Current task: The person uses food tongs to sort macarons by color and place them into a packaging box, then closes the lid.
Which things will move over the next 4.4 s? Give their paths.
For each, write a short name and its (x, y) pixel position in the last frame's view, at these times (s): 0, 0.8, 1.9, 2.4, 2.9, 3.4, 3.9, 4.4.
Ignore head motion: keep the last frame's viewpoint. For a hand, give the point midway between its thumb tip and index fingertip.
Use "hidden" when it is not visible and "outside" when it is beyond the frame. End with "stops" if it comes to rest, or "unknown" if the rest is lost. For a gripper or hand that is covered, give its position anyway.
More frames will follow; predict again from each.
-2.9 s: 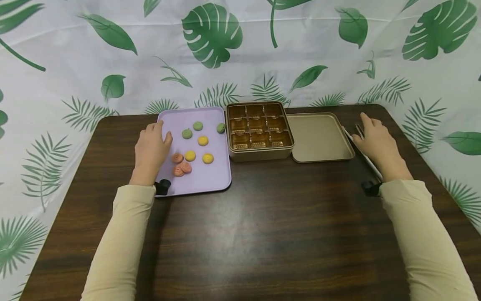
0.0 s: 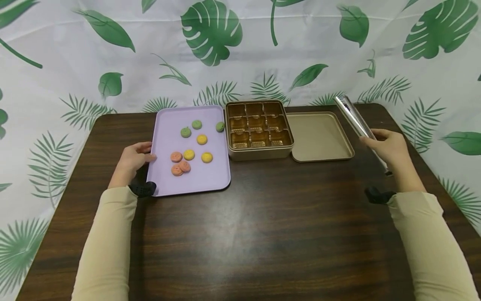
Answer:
metal food tongs: (364, 131) (309, 125) (231, 168) (223, 172) (219, 172) (219, 171) (236, 147) (287, 124)
pink macaron: (185, 166) (185, 166) (185, 166) (185, 166) (185, 165) (185, 162) (201, 132) (251, 98)
right hand: (368, 132) (315, 130) (247, 172) (235, 177) (229, 177) (230, 175) (249, 154) (291, 129)

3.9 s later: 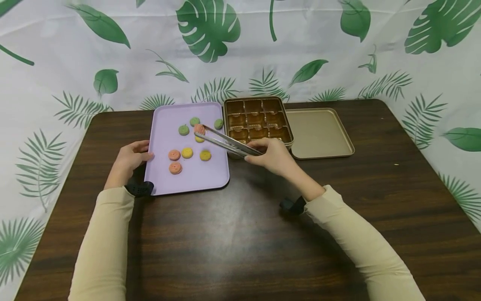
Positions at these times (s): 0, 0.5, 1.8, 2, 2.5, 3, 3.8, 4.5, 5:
metal food tongs: (234, 145) (287, 121) (302, 126) (299, 123) (273, 132) (237, 156) (215, 174) stops
pink macaron: (199, 130) (250, 94) (270, 115) stops
right hand: (248, 152) (291, 126) (309, 128) (306, 128) (282, 137) (249, 159) (228, 178) (223, 178) (226, 175)

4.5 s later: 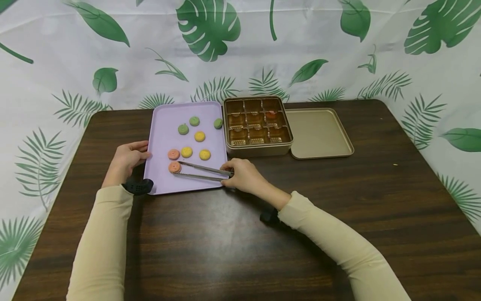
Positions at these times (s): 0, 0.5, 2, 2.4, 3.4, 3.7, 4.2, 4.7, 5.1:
metal food tongs: (212, 173) (214, 170) (297, 141) (310, 141) (303, 136) (280, 134) (235, 145) (216, 161) (209, 163)
pink macaron: (174, 167) (175, 163) (260, 114) (274, 115) (271, 124) stops
right hand: (223, 177) (225, 174) (304, 144) (316, 144) (309, 141) (289, 141) (248, 149) (226, 164) (220, 168)

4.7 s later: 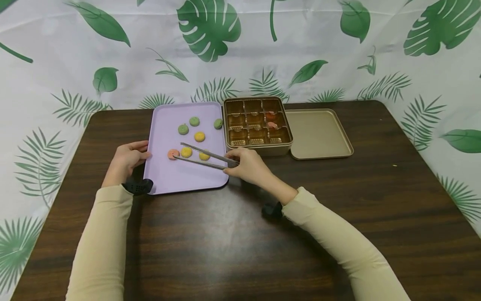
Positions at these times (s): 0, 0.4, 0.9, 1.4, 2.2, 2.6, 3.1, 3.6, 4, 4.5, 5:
metal food tongs: (216, 161) (209, 164) (206, 162) (201, 166) (205, 165) (219, 149) (260, 132) (303, 138) (316, 147) (319, 150) (315, 148)
pink macaron: (173, 154) (173, 154) (173, 154) (170, 159) (169, 157) (180, 135) (222, 109) (265, 113) (279, 123) (279, 129) (276, 140)
right hand: (226, 164) (220, 168) (214, 166) (210, 167) (214, 167) (229, 152) (270, 136) (309, 141) (323, 149) (325, 153) (322, 150)

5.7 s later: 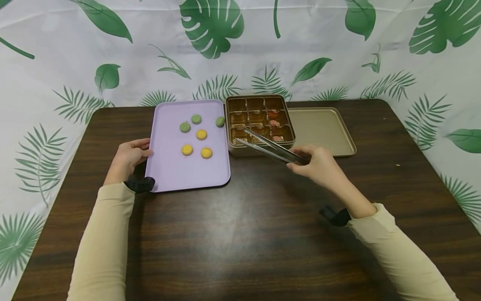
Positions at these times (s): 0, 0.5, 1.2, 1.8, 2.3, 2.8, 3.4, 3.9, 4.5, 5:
metal food tongs: (280, 153) (257, 162) (242, 164) (239, 164) (240, 163) (247, 146) (274, 124) (286, 122) stops
yellow macaron: (207, 153) (207, 153) (207, 153) (205, 154) (204, 154) (208, 132) (238, 101) (254, 100) (259, 104) (257, 107)
right hand: (291, 157) (269, 166) (253, 167) (250, 166) (250, 166) (258, 150) (282, 131) (293, 128) stops

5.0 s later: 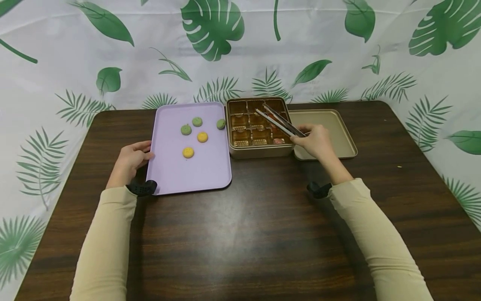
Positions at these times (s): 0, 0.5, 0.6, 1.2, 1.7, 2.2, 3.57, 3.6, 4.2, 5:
metal food tongs: (289, 128) (282, 127) (279, 127) (247, 144) (231, 161) (226, 165) (223, 163) (223, 162) (248, 143) (287, 138)
yellow macaron: (188, 152) (188, 152) (188, 152) (188, 152) (188, 152) (188, 152) (186, 152) (186, 150) (210, 124) (252, 114)
right hand: (296, 134) (290, 133) (287, 134) (257, 147) (241, 165) (235, 168) (233, 166) (233, 165) (261, 149) (297, 142)

